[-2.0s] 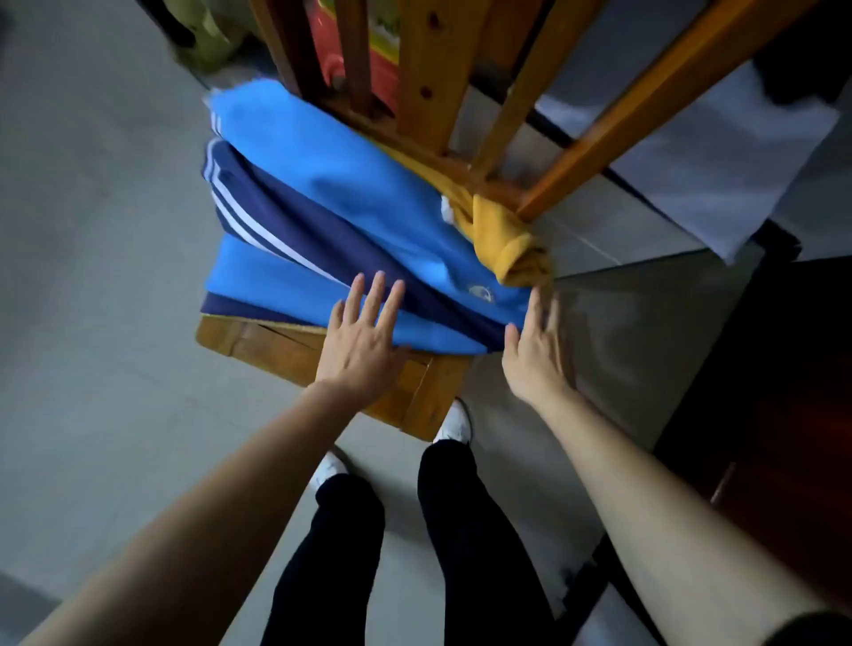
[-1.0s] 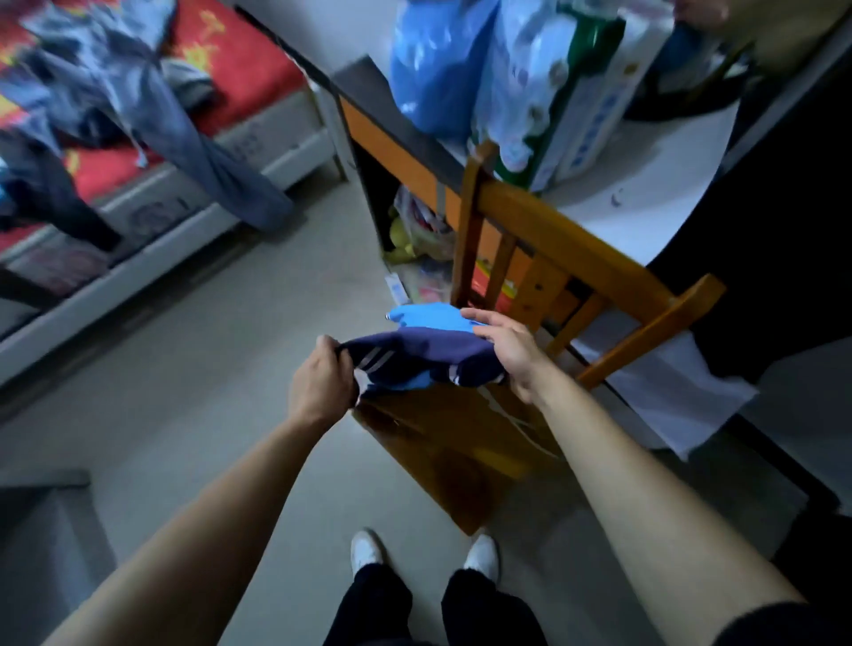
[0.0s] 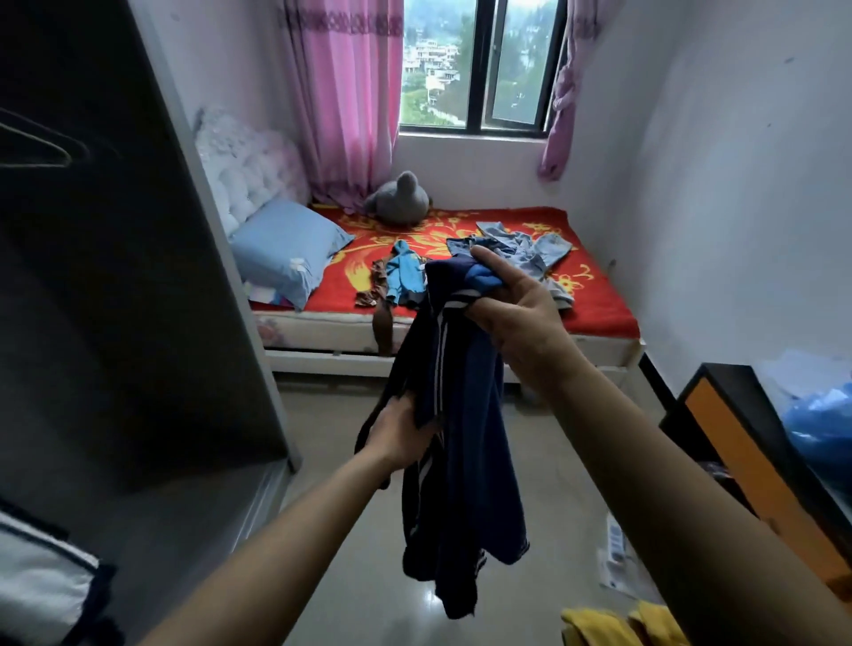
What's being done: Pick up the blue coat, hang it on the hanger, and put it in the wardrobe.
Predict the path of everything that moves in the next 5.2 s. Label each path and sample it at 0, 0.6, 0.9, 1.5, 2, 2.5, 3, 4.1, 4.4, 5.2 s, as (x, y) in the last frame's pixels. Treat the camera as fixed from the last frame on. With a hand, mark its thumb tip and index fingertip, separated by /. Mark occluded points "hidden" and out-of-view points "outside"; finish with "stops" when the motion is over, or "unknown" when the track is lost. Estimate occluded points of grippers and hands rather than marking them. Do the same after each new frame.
blue and navy coat: (459, 433) (320, 363) (288, 338) (185, 319) (112, 315) (90, 340) (39, 324) (55, 313) (81, 327) (167, 374)
blue wire hanger: hidden hidden (62, 125) (62, 125) (62, 125) (62, 125) (18, 91) (36, 90) (94, 140) (276, 322)
left hand: (442, 413)/(425, 399) (286, 355)/(285, 340) (187, 304)/(174, 312) (7, 279)/(4, 248) outside outside outside outside (7, 246)/(11, 244) (102, 270)/(90, 260)
right hand: (471, 315)/(471, 259) (272, 214)/(269, 212) (285, 181)/(288, 186) (203, 211)/(200, 211) (144, 169)/(132, 165) (53, 264)/(90, 276) (29, 103)/(34, 89) (55, 87)/(61, 105) (103, 141)/(119, 162) (229, 274)/(230, 290)

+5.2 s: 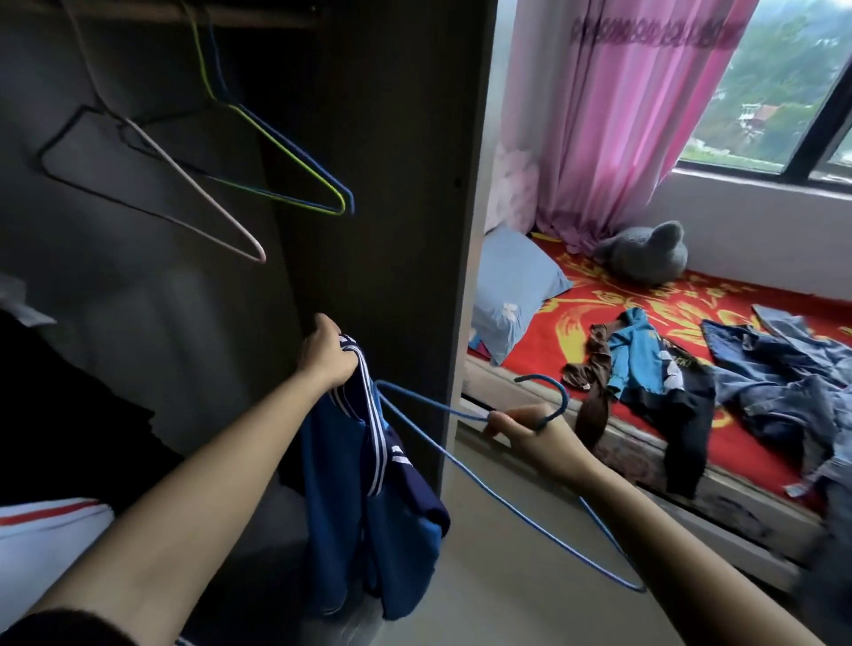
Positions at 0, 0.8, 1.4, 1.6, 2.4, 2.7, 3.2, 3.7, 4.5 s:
blue and navy coat: (366, 493) (444, 494) (445, 483) (446, 477) (444, 484) (436, 471) (451, 462) (482, 460) (513, 427)
blue wire hanger: (513, 466) (503, 429) (496, 401) (473, 390) (437, 335) (454, 323) (410, 346) (408, 354) (437, 345)
left hand: (345, 352)/(337, 335) (352, 331)/(363, 316) (430, 335)/(433, 338) (421, 324)/(416, 332) (427, 277)/(426, 291) (450, 260)/(449, 275) (424, 291)/(385, 301) (430, 311)/(412, 326) (470, 324)/(447, 332)
right hand: (491, 413)/(486, 439) (513, 375)/(511, 408) (508, 343)/(494, 368) (518, 322)/(502, 333) (502, 394)/(523, 383) (463, 421)/(467, 418) (543, 383)/(545, 394) (587, 315)/(598, 335) (583, 223)/(613, 255)

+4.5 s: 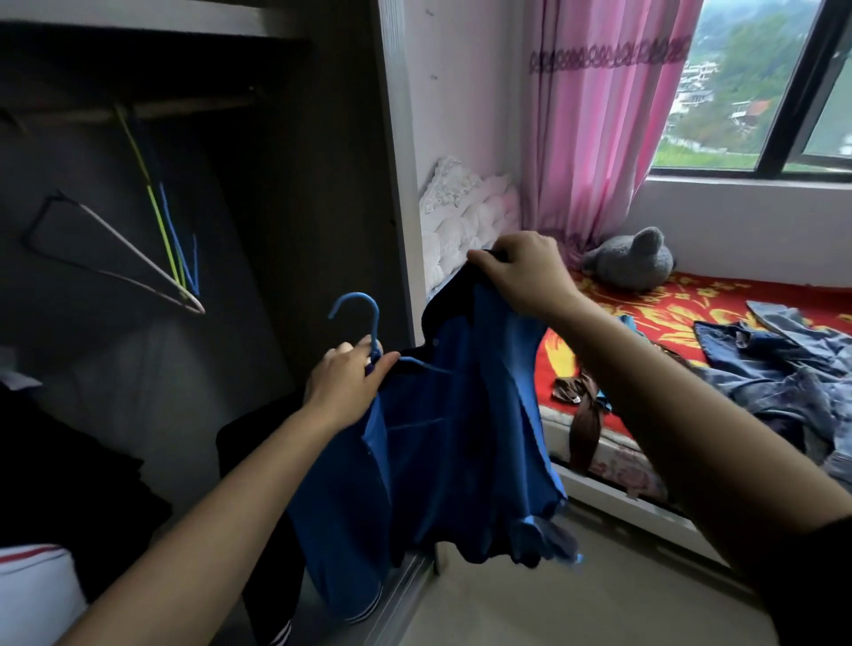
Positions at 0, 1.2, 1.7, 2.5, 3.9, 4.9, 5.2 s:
blue and navy coat: (433, 446) (391, 442) (396, 439) (332, 364) (299, 283) (290, 294) (288, 296)
blue wire hanger: (386, 373) (324, 319) (374, 268) (302, 172) (251, 145) (242, 144) (228, 148)
blue wire hanger: (177, 237) (177, 237) (177, 237) (177, 237) (177, 237) (77, 171) (111, 217)
left hand: (392, 352)/(377, 361) (315, 286)/(323, 309) (323, 306)/(324, 311) (293, 196)/(302, 205) (225, 180)/(229, 181) (86, 234)/(79, 223) (155, 256)/(148, 242)
right hand: (473, 251)/(502, 277) (434, 303)/(430, 303) (445, 267)/(457, 272) (402, 180)/(421, 188) (288, 146)/(298, 164) (296, 163)/(307, 178) (286, 198)/(299, 180)

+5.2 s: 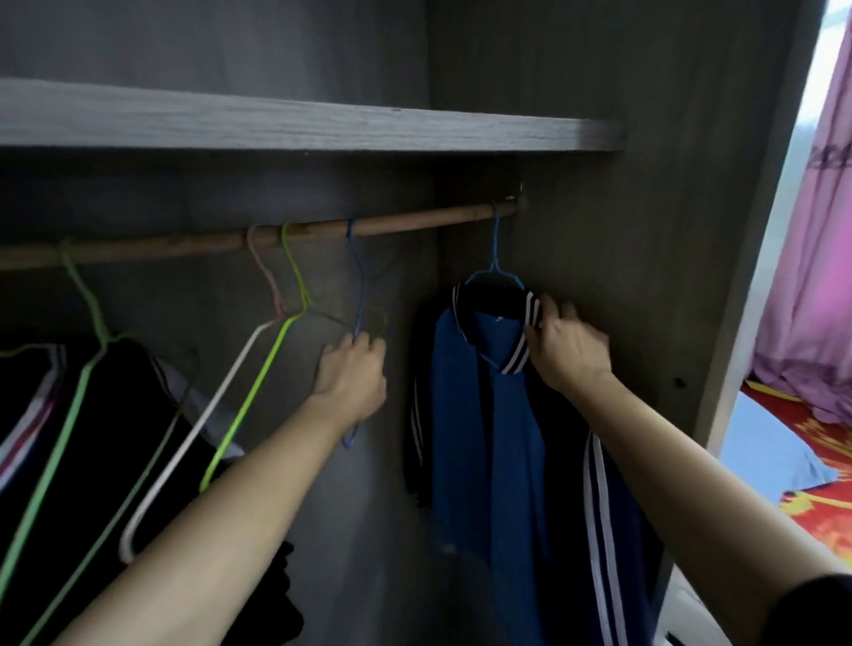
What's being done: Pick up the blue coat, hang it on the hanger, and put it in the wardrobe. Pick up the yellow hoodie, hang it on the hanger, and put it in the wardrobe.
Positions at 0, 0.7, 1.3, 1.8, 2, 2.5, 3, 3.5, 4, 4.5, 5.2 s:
blue and navy coat: (513, 459) (502, 477) stops
blue wire hanger: (357, 340) (360, 392) stops
left hand: (377, 371)/(374, 353) outside/(512, 625) unknown
right hand: (529, 325)/(546, 303) outside unknown

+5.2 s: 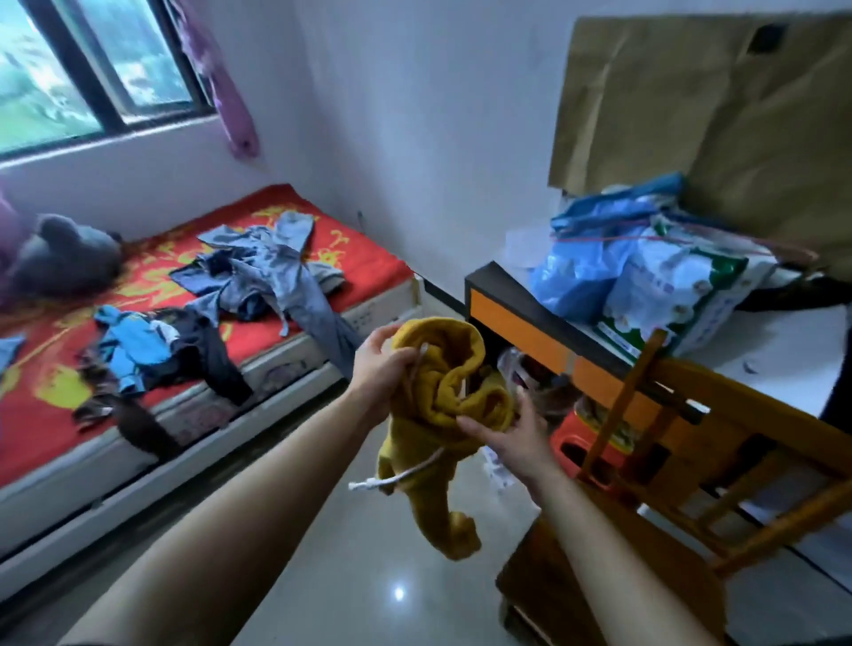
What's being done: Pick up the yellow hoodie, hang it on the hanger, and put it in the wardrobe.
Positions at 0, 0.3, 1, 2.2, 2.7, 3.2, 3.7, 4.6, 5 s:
yellow hoodie: (439, 420) (273, 384) outside hidden outside outside outside outside outside
left hand: (426, 350)/(414, 328) (162, 307)/(150, 283) outside unknown
right hand: (457, 421)/(513, 381) (276, 362)/(298, 371) outside unknown

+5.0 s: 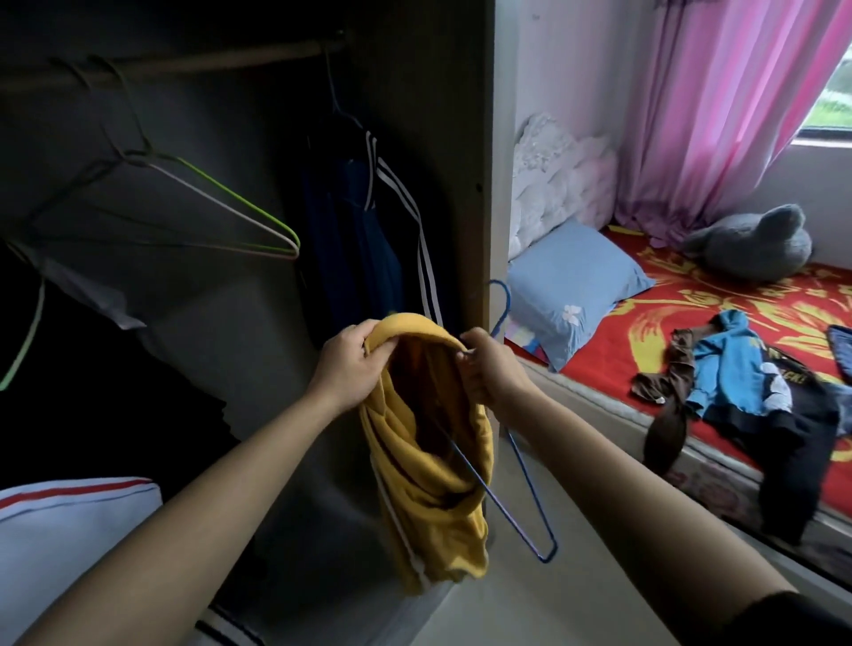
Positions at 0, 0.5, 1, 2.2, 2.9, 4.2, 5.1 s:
yellow hoodie: (429, 453) (415, 373) (413, 433) (413, 430) (423, 422) (477, 431) (421, 410)
blue wire hanger: (495, 433) (497, 363) (479, 346) (463, 320) (406, 330) (434, 337) (416, 258)
left hand: (396, 336)/(394, 339) (413, 299)/(421, 271) (452, 284)/(451, 281) (442, 275)/(416, 286) (417, 338)/(398, 318) (398, 322)/(388, 331) (391, 291)/(389, 283)
right hand: (463, 338)/(461, 360) (485, 290)/(469, 328) (479, 316)/(476, 344) (484, 403)/(495, 409) (543, 287)/(543, 273) (482, 337)/(482, 333) (460, 266)/(470, 261)

